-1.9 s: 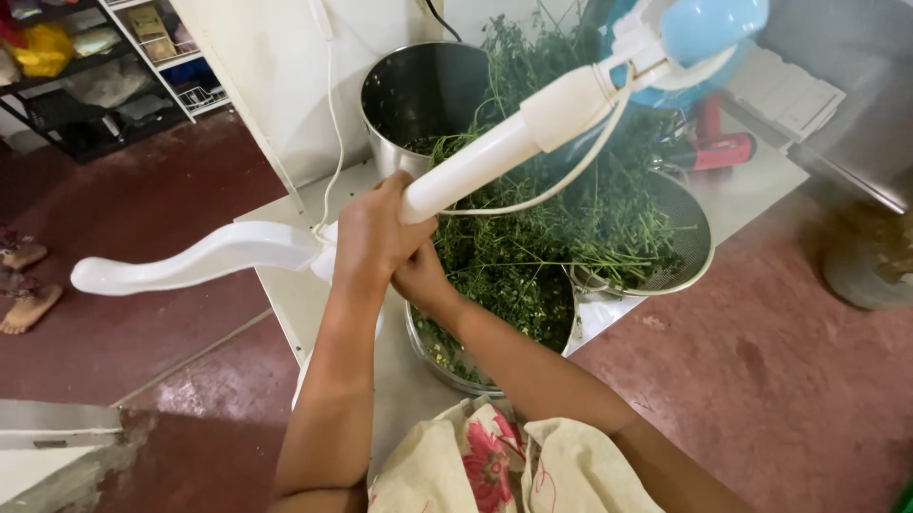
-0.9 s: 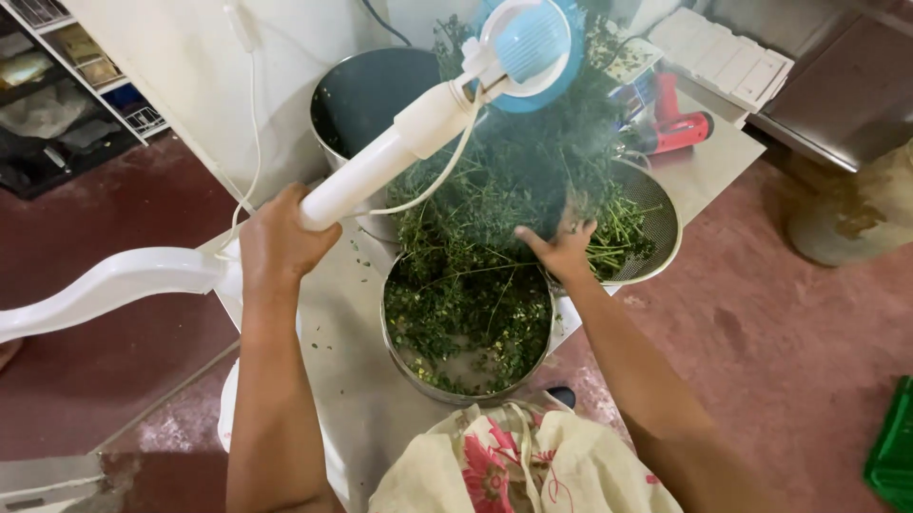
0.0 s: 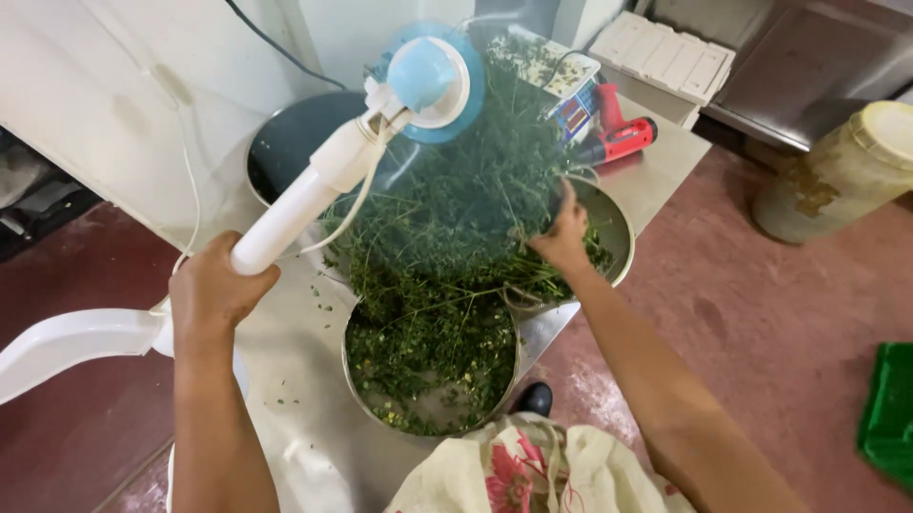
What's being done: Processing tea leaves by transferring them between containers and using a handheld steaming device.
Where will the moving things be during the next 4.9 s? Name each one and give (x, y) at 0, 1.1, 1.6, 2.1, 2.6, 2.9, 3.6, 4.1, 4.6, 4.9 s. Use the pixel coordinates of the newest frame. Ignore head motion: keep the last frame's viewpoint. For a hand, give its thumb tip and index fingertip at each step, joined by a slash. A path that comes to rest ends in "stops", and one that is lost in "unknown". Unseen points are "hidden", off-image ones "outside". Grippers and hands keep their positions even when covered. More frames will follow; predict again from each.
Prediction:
white and blue pedestal fan: (314, 192) (354, 193) (375, 191) (384, 199) (401, 204) (404, 201) (397, 198) (396, 198) (391, 188) (388, 181)
bunch of green leafy stems: (456, 200) (479, 205) (481, 202) (480, 205) (472, 207) (470, 206) (475, 208) (475, 208) (476, 202) (490, 199)
left hand: (285, 269)/(251, 254) (314, 263)/(283, 246) (335, 258)/(311, 234) (337, 266)/(316, 241) (349, 266)/(323, 247) (350, 265)/(323, 246) (345, 263)/(318, 245) (345, 263)/(317, 244) (343, 257)/(314, 239) (342, 255)/(312, 237)
right hand: (531, 241)/(563, 177) (543, 225)/(584, 195) (521, 267)/(553, 233) (518, 264)/(545, 236) (518, 263)/(539, 238) (518, 263)/(538, 238) (518, 263)/(538, 238) (530, 253)/(545, 237) (550, 209)/(571, 187) (581, 178)/(609, 159)

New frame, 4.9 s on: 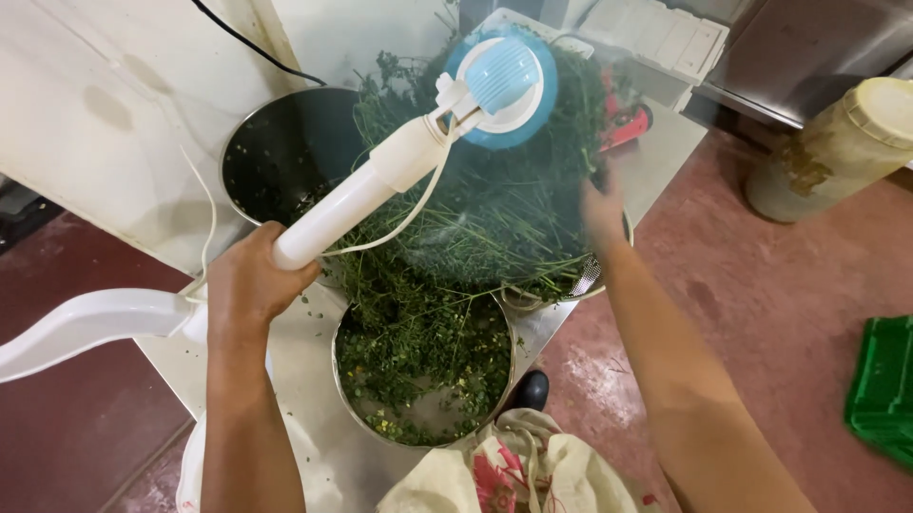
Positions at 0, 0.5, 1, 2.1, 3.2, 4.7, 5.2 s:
white and blue pedestal fan: (368, 185) (364, 186) (375, 186) (381, 192) (392, 194) (397, 177) (403, 174)
left hand: (323, 266)/(290, 248) (320, 262)/(286, 243) (324, 263)/(294, 241) (326, 268)/(299, 245) (337, 265)/(308, 243) (342, 251)/(316, 229) (343, 247)/(316, 226)
right hand: (572, 173)/(601, 151) (588, 179)/(595, 157) (591, 189)/(608, 166) (540, 242)/(581, 204) (537, 245)/(577, 209) stops

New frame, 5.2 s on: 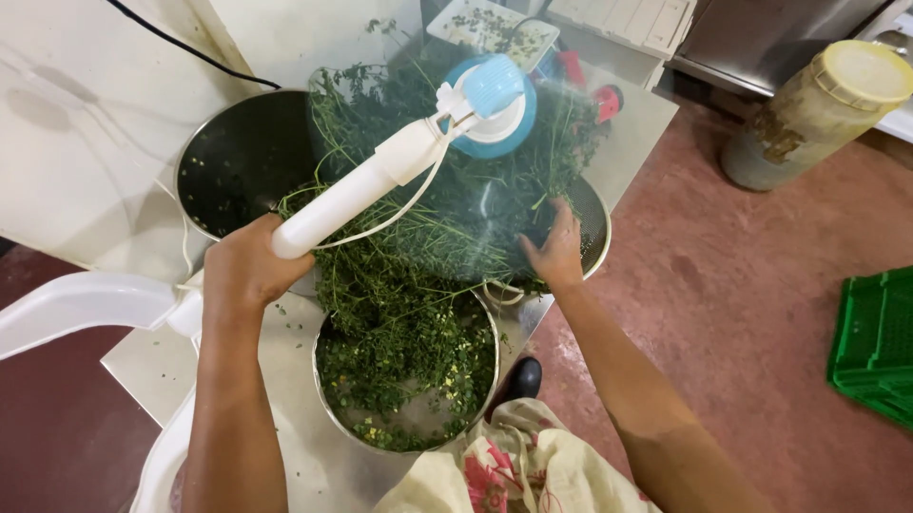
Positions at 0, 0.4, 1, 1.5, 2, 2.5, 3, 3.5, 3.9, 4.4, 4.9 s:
white and blue pedestal fan: (372, 178) (374, 177) (430, 188) (418, 192) (457, 203) (428, 214) (428, 210) (442, 217) (433, 204) (407, 184) (412, 180)
bunch of green leafy stems: (445, 192) (450, 194) (434, 195) (434, 191) (411, 181) (414, 181) (408, 177) (413, 176) (415, 177) (430, 188) (445, 196)
left hand: (316, 259)/(286, 239) (334, 277)/(294, 260) (385, 278)/(343, 268) (374, 285)/(333, 273) (388, 290)/(353, 280) (380, 301)/(333, 289) (382, 304)/(330, 293) (390, 307)/(342, 296) (385, 298)/(332, 291) (363, 277)/(307, 267) (368, 268)/(313, 258)
right hand: (519, 240)/(551, 199) (520, 242)/(551, 201) (517, 245)/(546, 208) (513, 247)/(538, 212) (511, 255)/(536, 218) (514, 257)/(532, 221) (512, 258)/(531, 223) (517, 258)/(535, 221) (525, 243)/(548, 211) (493, 196)/(525, 157) (554, 163)/(562, 162)

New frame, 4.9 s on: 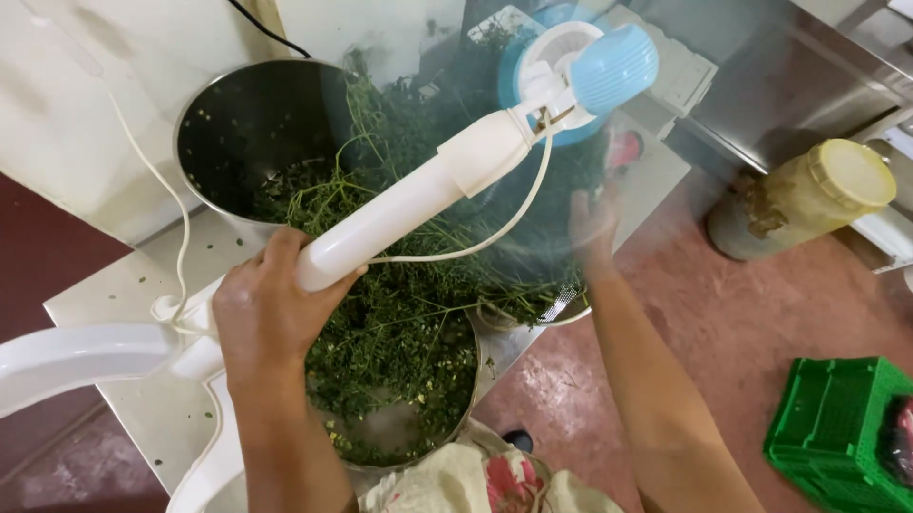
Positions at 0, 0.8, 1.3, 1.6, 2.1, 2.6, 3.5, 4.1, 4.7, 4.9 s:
white and blue pedestal fan: (428, 190) (413, 189) (421, 212) (422, 196) (402, 189) (411, 190) (395, 164) (386, 175) (406, 199) (404, 192)
left hand: (361, 272)/(304, 250) (349, 275)/(288, 253) (333, 283)/(291, 256) (337, 279)/(295, 252) (331, 275)/(286, 252) (334, 276)/(290, 250) (337, 259)/(280, 239) (325, 267)/(271, 244) (331, 275)/(284, 252) (335, 273)/(289, 247)
right hand: (566, 199)/(573, 200) (577, 199)/(620, 168) (565, 227)/(603, 196) (512, 247)/(546, 201) (573, 235)/(585, 213) (538, 230)/(559, 201) (523, 233)/(576, 179) (540, 235)/(570, 187) (510, 271)/(508, 226) (507, 270)/(509, 225)

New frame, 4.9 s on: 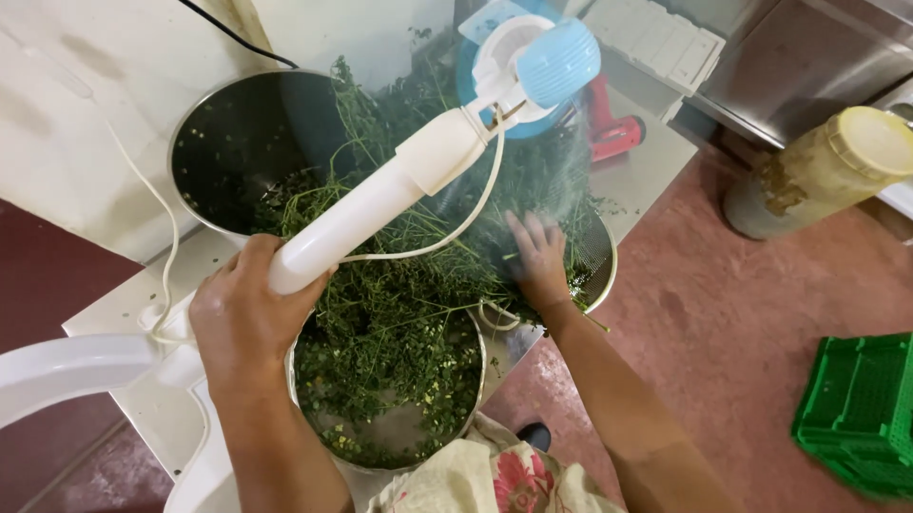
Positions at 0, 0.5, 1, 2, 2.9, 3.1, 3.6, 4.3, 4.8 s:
white and blue pedestal fan: (391, 190) (406, 185) (406, 189) (398, 181) (402, 176) (404, 174) (353, 179) (354, 213) (361, 206)
bunch of green leafy stems: (449, 214) (436, 208) (444, 210) (448, 211) (452, 210) (456, 201) (486, 197) stops
left hand: (328, 274)/(280, 252) (343, 267)/(294, 244) (348, 271)/(298, 247) (341, 265)/(290, 243) (344, 256)/(290, 238) (343, 260)/(289, 239) (302, 275)/(244, 257) (289, 296)/(244, 278) (311, 290)/(265, 274)
right hand: (508, 260)/(506, 215) (523, 220)/(548, 187) (498, 233)/(547, 195) (543, 218)/(578, 190) (473, 279)/(505, 210) (481, 259)/(509, 203) (544, 203)/(581, 167) (562, 202)/(604, 190) (549, 210)/(594, 190)

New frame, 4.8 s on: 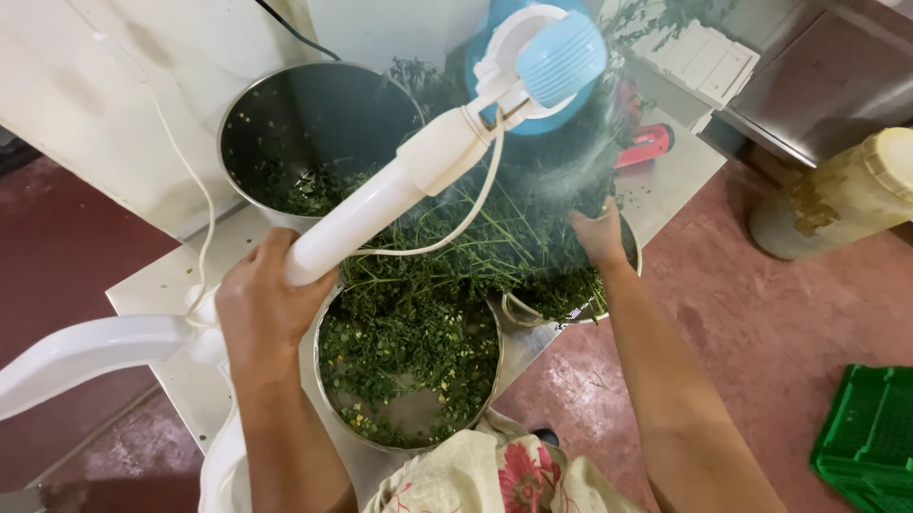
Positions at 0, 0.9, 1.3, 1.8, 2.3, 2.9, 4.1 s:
white and blue pedestal fan: (391, 191) (407, 192) (412, 192) (406, 199) stops
right hand: (569, 211)/(615, 194) (605, 198)/(590, 211) (603, 201)/(592, 213) stops

